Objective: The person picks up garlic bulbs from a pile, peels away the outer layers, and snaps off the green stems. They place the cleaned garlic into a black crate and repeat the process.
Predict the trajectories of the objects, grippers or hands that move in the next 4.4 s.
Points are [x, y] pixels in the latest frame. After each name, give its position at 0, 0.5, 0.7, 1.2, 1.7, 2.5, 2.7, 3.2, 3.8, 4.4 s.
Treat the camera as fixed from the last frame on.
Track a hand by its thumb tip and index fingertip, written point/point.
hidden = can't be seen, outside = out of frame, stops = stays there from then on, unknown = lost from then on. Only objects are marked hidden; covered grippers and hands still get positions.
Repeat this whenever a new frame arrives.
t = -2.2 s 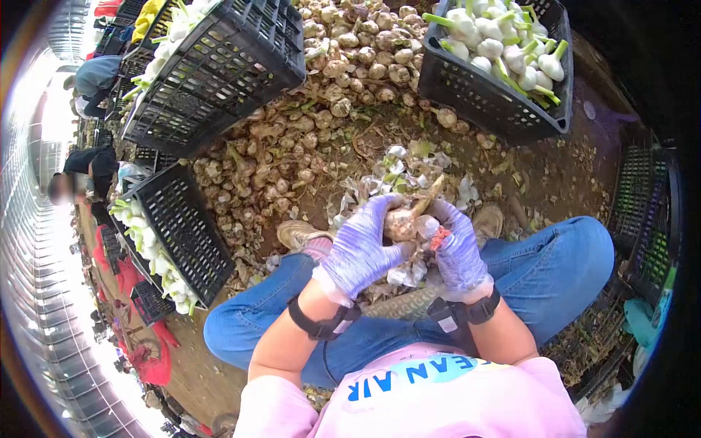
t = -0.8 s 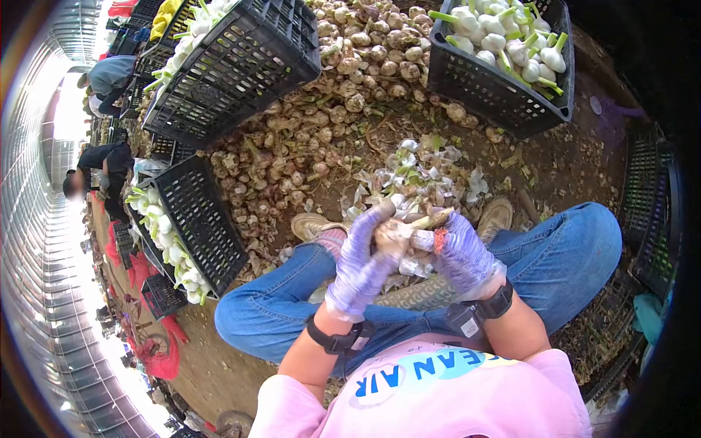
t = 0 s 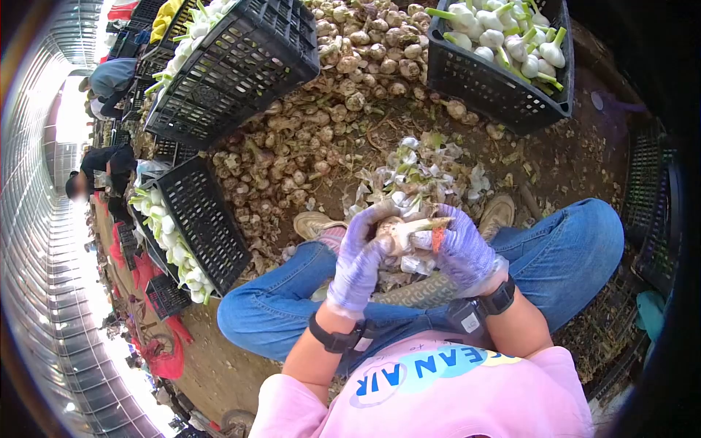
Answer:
garlic bulb with green stem: [393, 235] [396, 231] [393, 228] [390, 232] [394, 242] [372, 227] [352, 210] [324, 172] [357, 193] [385, 262]
garlic bulb with green stem: hidden hidden hidden hidden hidden hidden hidden hidden [367, 160] [404, 246]
left hand: [396, 243]/[383, 207] [390, 240]/[392, 203] [395, 238]/[394, 199] [402, 246]/[379, 203] [409, 254]/[390, 223] [350, 223]/[366, 200] [323, 199]/[340, 185] [326, 171]/[319, 162] [361, 168]/[361, 149] [420, 279]/[393, 227]
right hand: [418, 233]/[410, 223] [427, 222]/[413, 210] [426, 214]/[413, 209] [420, 231]/[412, 207] [414, 246]/[418, 227] [485, 182]/[461, 169] [434, 204]/[434, 188] [413, 210]/[415, 198] [400, 220]/[395, 202] [420, 237]/[415, 222]

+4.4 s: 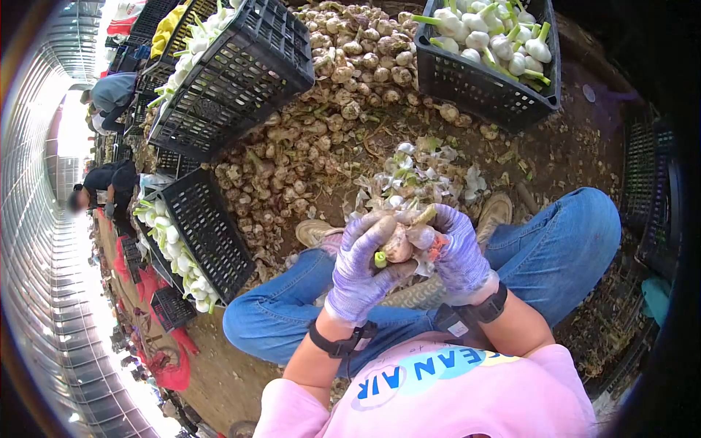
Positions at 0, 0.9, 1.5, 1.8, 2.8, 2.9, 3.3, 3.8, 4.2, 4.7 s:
garlic bulb with green stem: [380, 257] [374, 270] [372, 254] [358, 249] [165, 138] [146, 125] hidden hidden hidden hidden
garlic bulb with green stem: [398, 242] [382, 234] [388, 214] [363, 215] [152, 119] [134, 112] hidden hidden hidden hidden
garlic bulb with green stem: hidden hidden hidden hidden hidden hidden hidden hidden [354, 166] [392, 227]
left hand: [416, 274]/[386, 224] [352, 223]/[387, 219] [381, 224]/[373, 203] [347, 218]/[349, 201] [131, 136]/[146, 123] [117, 127]/[128, 114] [171, 131]/[177, 132] [284, 164]/[270, 178] [355, 172]/[349, 153] [412, 258]/[379, 208]
right hand: [413, 232]/[408, 219] [409, 242]/[403, 222] [405, 238]/[401, 227] [476, 177]/[449, 172] [414, 222]/[414, 209] [418, 211]/[416, 204] [400, 208]/[400, 205] [392, 205]/[392, 202] [392, 207]/[388, 193] [413, 220]/[407, 211]

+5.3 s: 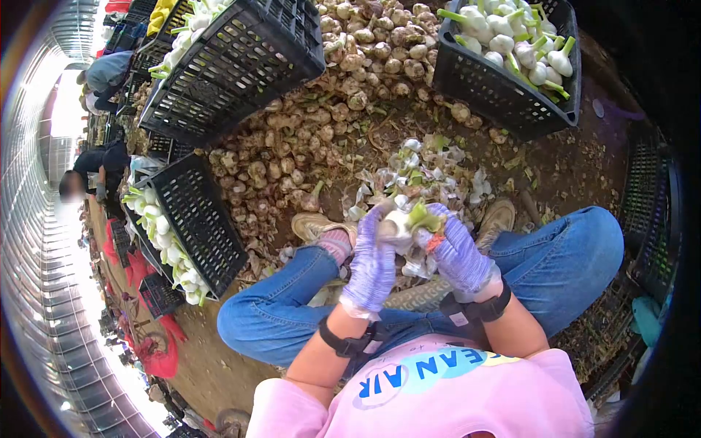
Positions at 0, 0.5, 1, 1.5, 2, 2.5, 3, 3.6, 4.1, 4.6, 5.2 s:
garlic bulb with green stem: [396, 228] [390, 228] [359, 215] [334, 182] [369, 167] [399, 270] [399, 280] [390, 281] [396, 269] [395, 263] [390, 267]
garlic bulb with green stem: hidden hidden hidden hidden [366, 146] [420, 237] [418, 249] [403, 245] [415, 235] [407, 223] [407, 230]
left hand: [378, 221]/[387, 206] [382, 232]/[389, 204] [334, 220]/[343, 198] [333, 167]/[327, 159] [372, 145]/[359, 141] [424, 264]/[418, 222] [426, 271]/[413, 234] [401, 255]/[400, 220] [406, 237]/[406, 211] [394, 237]/[391, 195] [403, 245]/[401, 211]
right hand: [417, 236]/[414, 216] [427, 232]/[408, 216] [490, 194]/[461, 177] [416, 220]/[418, 214] [415, 210]/[413, 194] [445, 225]/[432, 208] [440, 236]/[427, 225] [431, 250]/[422, 233] [450, 228]/[425, 216] [464, 208]/[449, 190] [438, 235]/[428, 217]

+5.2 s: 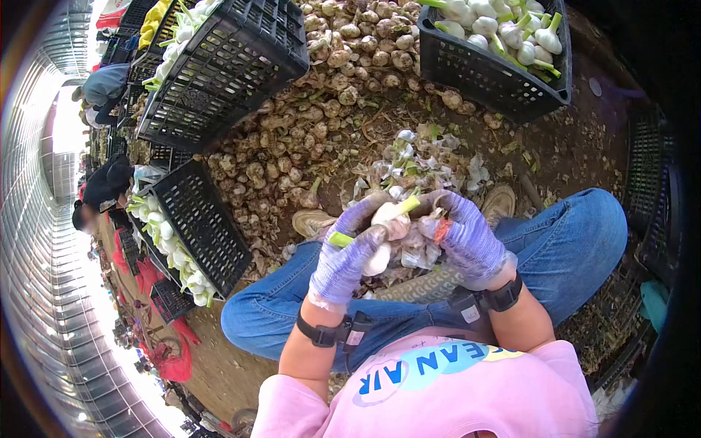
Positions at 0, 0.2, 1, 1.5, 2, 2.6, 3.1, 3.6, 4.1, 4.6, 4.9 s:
garlic bulb with green stem: [376, 258] [380, 262] [373, 264] [366, 258] [374, 255] [373, 257] [364, 273] [376, 266] [372, 264] [366, 250] [333, 219]
garlic bulb with green stem: [391, 220] [393, 218] [397, 233] [394, 237] [384, 224] [391, 236] [394, 264] [393, 239] [386, 239] [362, 217] [338, 184]
left hand: [386, 235]/[385, 202] [391, 236]/[378, 200] [386, 236]/[392, 212] [383, 247]/[379, 221] [368, 219]/[379, 204] [368, 242]/[370, 215] [375, 269]/[373, 265] [377, 239]/[376, 216] [366, 231]/[371, 206] [353, 224]/[356, 211] [308, 190]/[317, 177]
right hand: [422, 223]/[413, 206] [408, 233]/[407, 207] [415, 230]/[410, 215] [436, 201]/[422, 198] [408, 236]/[405, 216] [428, 219]/[408, 215] [422, 251]/[406, 242] [415, 237]/[414, 225] [414, 239]/[408, 214] [392, 296]/[385, 287] [417, 231]/[410, 218]

